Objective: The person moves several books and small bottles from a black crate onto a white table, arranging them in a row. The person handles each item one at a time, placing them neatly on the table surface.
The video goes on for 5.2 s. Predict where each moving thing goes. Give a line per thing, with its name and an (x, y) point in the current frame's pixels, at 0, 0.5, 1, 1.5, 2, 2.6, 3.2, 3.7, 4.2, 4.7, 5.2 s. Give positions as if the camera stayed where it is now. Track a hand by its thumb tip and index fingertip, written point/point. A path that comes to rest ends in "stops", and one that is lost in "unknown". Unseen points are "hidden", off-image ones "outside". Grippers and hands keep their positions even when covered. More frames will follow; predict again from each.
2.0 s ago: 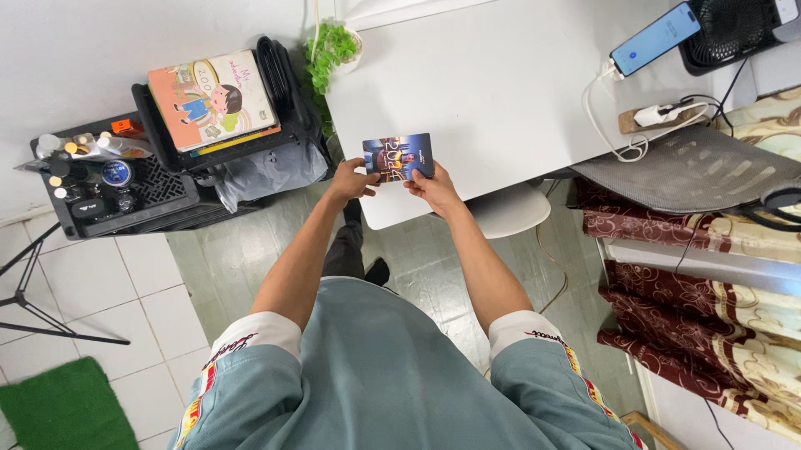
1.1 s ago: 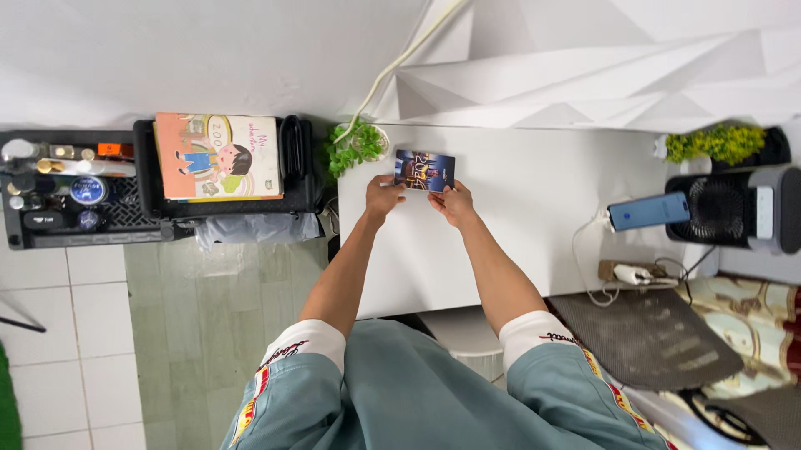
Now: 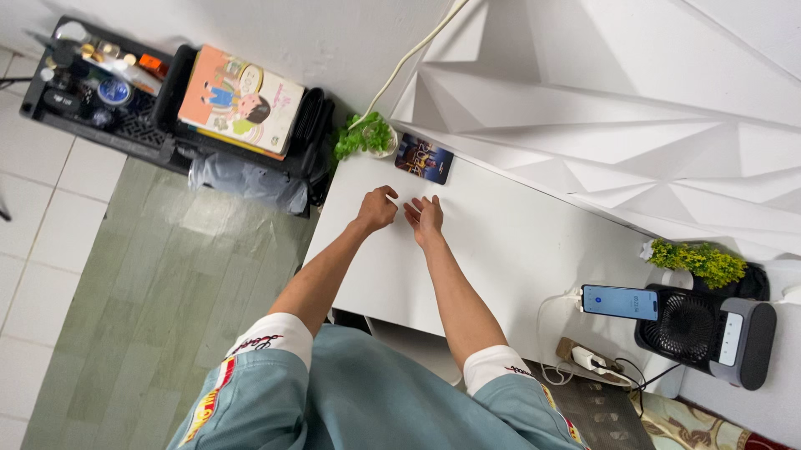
peach cartoon zoo book: (242, 101) (242, 101) (242, 101) (242, 101) (234, 88) (219, 89) (207, 78) (176, 105) (250, 223) (317, 273) (416, 284)
left hand: (388, 207)/(394, 198) (276, 204)/(278, 192) (189, 193)/(197, 186) (195, 153)/(201, 149) (208, 100)/(200, 102) (206, 100)/(200, 73) (188, 73)/(185, 52) (167, 102)/(174, 89) (242, 205)/(251, 188) (299, 249)/(307, 230) (391, 261)/(397, 244)
right hand: (425, 199)/(435, 196) (316, 189)/(322, 179) (254, 173)/(258, 167) (272, 131)/(269, 132) (268, 128)/(270, 138) (263, 136)/(267, 145) (249, 117)/(263, 119) (222, 151)/(234, 148) (260, 251)/(275, 249) (318, 301)/(326, 293) (411, 309)/(411, 303)

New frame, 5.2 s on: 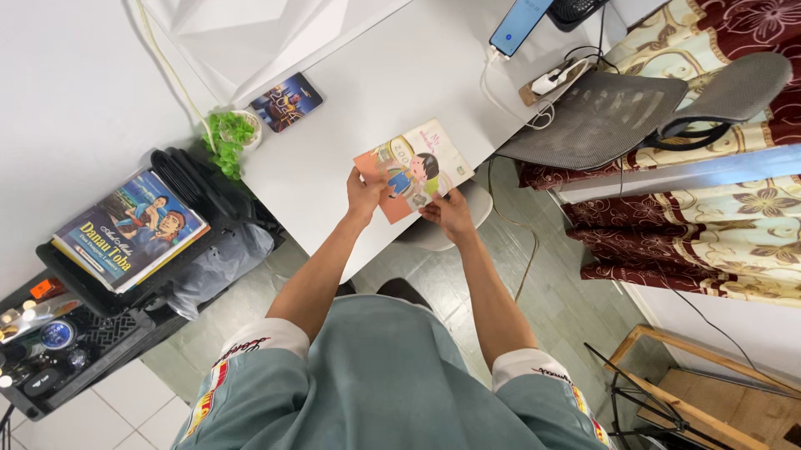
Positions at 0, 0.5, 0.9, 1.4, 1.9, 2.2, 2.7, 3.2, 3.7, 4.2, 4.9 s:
peach cartoon zoo book: (413, 170) (411, 81) (385, 61) (383, 67) (379, 55) stops
blue Danau Toba book: (130, 231) (130, 231) (130, 231) (130, 231) (130, 231) (130, 231) (130, 231) (130, 231) (220, 183) (218, 180) (196, 225)
left hand: (384, 181)/(373, 166) (374, 118)/(371, 119) (384, 117)/(381, 122) (383, 122)/(380, 127) (358, 141)/(356, 145) (303, 184)/(305, 185) (234, 257)/(238, 255) (192, 265)/(194, 263) (162, 246)/(167, 245) (161, 225)/(164, 223) (168, 261)/(150, 244)
right hand: (434, 194)/(431, 191) (430, 103)/(429, 98) (404, 85)/(401, 84) (396, 94)/(400, 107) (369, 122)/(366, 137) (320, 156)/(320, 169) (242, 218)/(245, 220) (209, 225)/(202, 209) (200, 227)/(145, 185) (168, 178)/(153, 175) (188, 215)/(193, 208)

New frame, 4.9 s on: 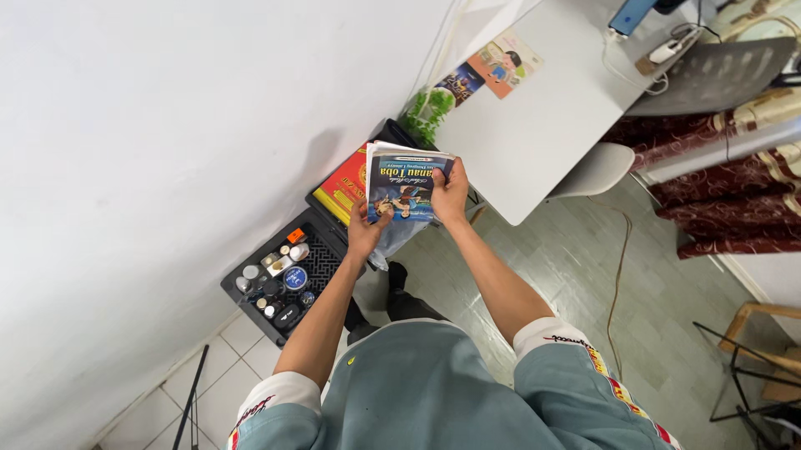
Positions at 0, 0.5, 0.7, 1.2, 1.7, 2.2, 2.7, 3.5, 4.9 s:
blue Danau Toba book: (408, 184) (463, 217) (482, 223) (528, 196) (572, 147) (570, 88) (537, 90) (498, 67) (498, 67)
red and yellow Juz Amma book: (347, 185) (347, 185) (347, 185) (347, 185) (347, 185) (347, 185) (347, 185) (347, 185) (407, 142)
left hand: (393, 211)/(369, 196) (444, 227)/(440, 223) (467, 220)/(464, 219) (532, 186)/(527, 182) (583, 134)/(570, 136) (607, 76)/(585, 82) (605, 71)/(566, 90) (585, 92)/(581, 87) (429, 201)/(428, 200)
right hand: (434, 166)/(439, 159) (511, 221)/(515, 216) (539, 231)/(540, 226) (601, 200)/(600, 196) (656, 134)/(649, 130) (659, 61)/(650, 61) (631, 59)/(632, 51) (601, 86)/(600, 73) (445, 139)/(443, 140)

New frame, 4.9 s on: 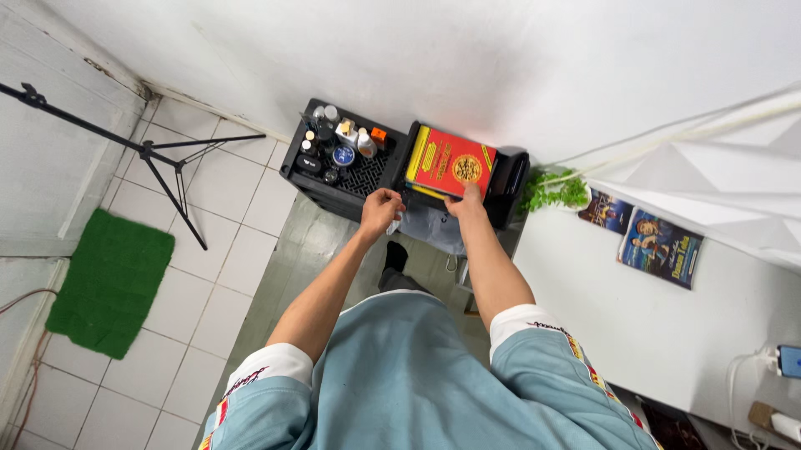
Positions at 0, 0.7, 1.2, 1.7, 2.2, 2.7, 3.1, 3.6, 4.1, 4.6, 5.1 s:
red and yellow Juz Amma book: (451, 164) (464, 184) (431, 176) (429, 232) (471, 316) (561, 358) (644, 344) (646, 295) (659, 281) (686, 283) (680, 283)
left hand: (400, 199)/(401, 199) (422, 178)/(420, 183) (386, 159)/(386, 169) (385, 220)/(397, 203) (450, 294)/(469, 281) (546, 337)/(560, 324) (616, 324)/(622, 309) (617, 302)/(609, 278) (631, 303)/(625, 273) (651, 291)/(657, 268) (651, 301)/(637, 293)
right hand: (465, 179)/(465, 180) (467, 190)/(464, 189) (430, 190)/(433, 187) (416, 252)/(421, 249) (476, 374)/(483, 368) (568, 421)/(574, 419) (667, 407)/(673, 403) (680, 343)/(681, 340) (688, 316)/(684, 307) (695, 313)/(691, 308) (671, 306)/(675, 306)

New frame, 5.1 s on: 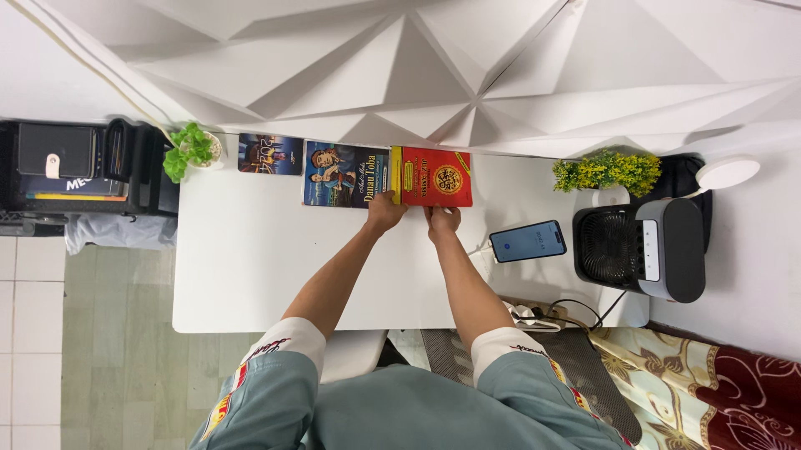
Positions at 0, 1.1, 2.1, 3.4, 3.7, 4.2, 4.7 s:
black notebook with white clasp: (56, 150) (56, 150) (56, 150) (56, 150) (56, 150) (56, 150) (155, 151)
left hand: (407, 206)/(399, 202) (376, 221)/(372, 223) (240, 302)/(227, 298) (42, 286)/(47, 281) (38, 232)/(44, 228) (66, 188)/(75, 184) (106, 186)/(98, 162)
right hand: (436, 201)/(444, 199) (414, 198)/(413, 213) (259, 284)/(261, 265) (81, 256)/(91, 240) (66, 218)/(80, 204) (106, 183)/(128, 174) (154, 161)/(186, 145)

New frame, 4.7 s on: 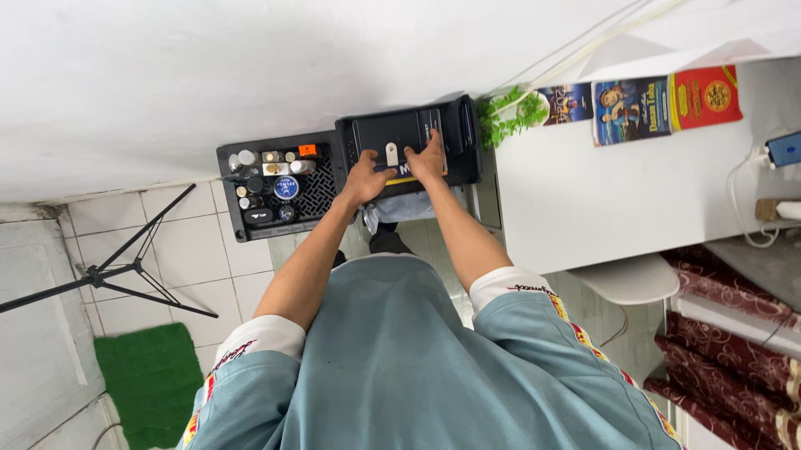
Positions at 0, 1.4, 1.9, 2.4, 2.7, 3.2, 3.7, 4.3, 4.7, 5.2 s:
black notebook with white clasp: (389, 138) (385, 187) (412, 270) (460, 315) (481, 286) (512, 214) (523, 182) (540, 166) stops
left hand: (394, 171)/(372, 151) (357, 198)/(357, 198) (384, 266)/(385, 260) (431, 313)/(432, 311) (456, 292)/(455, 290) (496, 224)/(492, 226) (515, 193)/(503, 198) (531, 184)/(517, 176) (532, 187)/(521, 187) (510, 217)/(500, 220)
right hand: (407, 145)/(434, 125) (413, 192)/(416, 185) (414, 299)/(441, 285) (462, 349)/(475, 342) (496, 322)/(501, 313) (533, 248)/(530, 240) (550, 213)/(545, 206) (565, 194)/(556, 194) (566, 199)/(559, 195) (540, 209)/(536, 208)

